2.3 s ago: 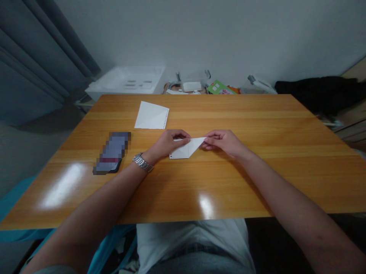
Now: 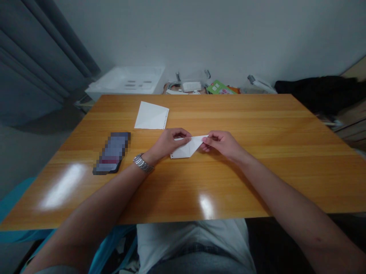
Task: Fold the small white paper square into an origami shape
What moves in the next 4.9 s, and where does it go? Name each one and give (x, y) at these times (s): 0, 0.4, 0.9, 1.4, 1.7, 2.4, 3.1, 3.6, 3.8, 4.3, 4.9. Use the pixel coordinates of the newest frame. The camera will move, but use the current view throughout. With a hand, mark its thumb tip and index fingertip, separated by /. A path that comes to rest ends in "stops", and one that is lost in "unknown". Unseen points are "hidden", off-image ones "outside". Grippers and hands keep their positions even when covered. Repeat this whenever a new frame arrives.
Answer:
left hand: (192, 139)/(190, 139) (191, 138)/(189, 138) (190, 140)/(190, 141) (186, 139)/(186, 140) (186, 139)/(185, 140) (188, 143)/(189, 142) (193, 148)/(188, 145) (193, 147)/(196, 140) (192, 149)/(195, 142) (191, 155)/(194, 143) (184, 166)/(188, 152)
right hand: (202, 139)/(204, 144) (210, 130)/(205, 139) (202, 138)/(204, 143) (199, 145)/(196, 142) (200, 149)/(194, 146) (200, 148)/(195, 146) (201, 145)/(197, 142) (201, 145)/(197, 144) (201, 144)/(197, 143) (201, 143)/(196, 139) (201, 141)/(197, 137)

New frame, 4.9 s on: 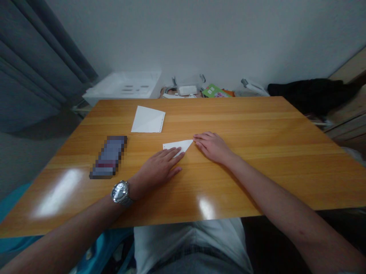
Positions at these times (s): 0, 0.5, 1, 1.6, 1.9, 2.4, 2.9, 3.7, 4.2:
small folded white paper: (178, 147) (178, 147) (178, 147) (184, 138) (183, 136) (186, 138) stops
left hand: (181, 169)/(184, 154) (183, 169)/(185, 154) (182, 170)/(184, 155) (189, 155)/(191, 146) (190, 155)/(190, 145) (186, 151)/(188, 143) (186, 151)/(188, 145) (186, 150)/(188, 146) (185, 146)/(185, 147)
right hand: (196, 143)/(193, 140) (194, 155)/(186, 145) (200, 142)/(195, 136) (198, 144)/(192, 141) (197, 144)/(192, 142) (198, 151)/(192, 144) (200, 148)/(196, 149) (201, 148)/(196, 148) (199, 144)/(196, 144)

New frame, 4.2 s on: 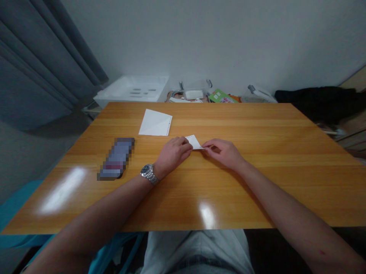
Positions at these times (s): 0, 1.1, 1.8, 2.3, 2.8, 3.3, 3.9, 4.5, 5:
small folded white paper: (193, 142) (199, 147) (197, 151) stops
left hand: (191, 151)/(191, 151) (190, 150)/(192, 147) (195, 158)/(194, 151) (194, 158)/(194, 151) (196, 166)/(201, 158) (198, 172)/(204, 161) (197, 173)/(205, 162) (195, 169)/(200, 161) (197, 170)/(204, 161)
right hand: (206, 149)/(203, 148) (208, 145)/(207, 143) (206, 149)/(203, 145) (209, 157)/(204, 156) (209, 149)/(208, 151) (207, 149)/(207, 149) stops

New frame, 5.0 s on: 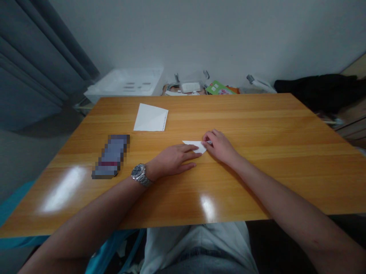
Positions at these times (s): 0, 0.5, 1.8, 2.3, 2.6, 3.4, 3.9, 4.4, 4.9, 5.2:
small folded white paper: (196, 146) (196, 146) (194, 140) (194, 140) (193, 140) (194, 140) (194, 139) (193, 140) (192, 143) (192, 146)
left hand: (195, 165)/(202, 155) (196, 166)/(202, 155) (191, 160)/(197, 149) (192, 160)/(197, 149) (191, 161)/(197, 150) (191, 161)/(196, 150) (192, 161)/(196, 149) (189, 157)/(194, 144) (189, 155)/(192, 144) (191, 157)/(191, 147)
right hand: (203, 142)/(204, 142) (203, 143)/(204, 143) (211, 138)/(206, 135) (210, 139)/(203, 133) (205, 156)/(196, 145) (210, 139)/(204, 133) (209, 140)/(203, 133) (203, 152)/(198, 146) stops

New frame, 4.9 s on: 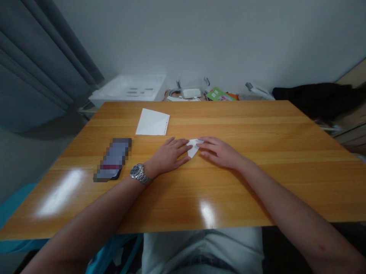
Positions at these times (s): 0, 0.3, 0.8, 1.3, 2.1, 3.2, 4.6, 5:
small folded white paper: (193, 147) (192, 150) (194, 152) (193, 152) (195, 151) (196, 142) (195, 151) (194, 156)
left hand: (190, 159)/(193, 148) (192, 161)/(192, 152) (191, 157)/(195, 150) (192, 159)/(194, 150) (191, 154)/(193, 151) (190, 147)/(190, 146) (194, 153)/(194, 148) (191, 156)/(195, 152)
right hand: (203, 154)/(195, 147) (204, 154)/(196, 149) (203, 156)/(196, 153) (202, 156)/(197, 154) (201, 153)/(197, 151) (200, 150)/(196, 147) (199, 154)/(199, 155) (200, 155)/(201, 156)

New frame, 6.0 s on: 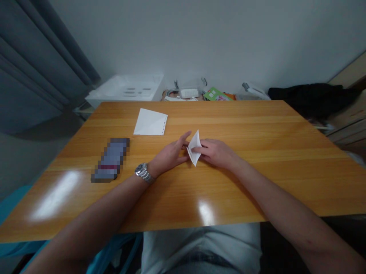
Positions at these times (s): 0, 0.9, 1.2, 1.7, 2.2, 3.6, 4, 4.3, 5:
small folded white paper: (194, 148) (191, 147) (192, 144) (196, 138) (197, 141) (192, 147) (192, 148) (193, 157) (193, 161)
left hand: (191, 157)/(193, 134) (188, 154)/(188, 150) (188, 153)/(189, 149) (192, 148)/(189, 146) (191, 147)/(188, 147) (184, 139)/(182, 141) (187, 142)/(184, 146) (191, 147)/(188, 151) (192, 148)/(191, 150)
right hand: (197, 155)/(194, 153) (197, 154)/(194, 147) (197, 155)/(196, 136) (199, 143)/(200, 142) (200, 144)/(201, 138) (194, 152)/(195, 149) (194, 153)/(194, 149) (196, 149)/(196, 150) (195, 151)/(195, 153)

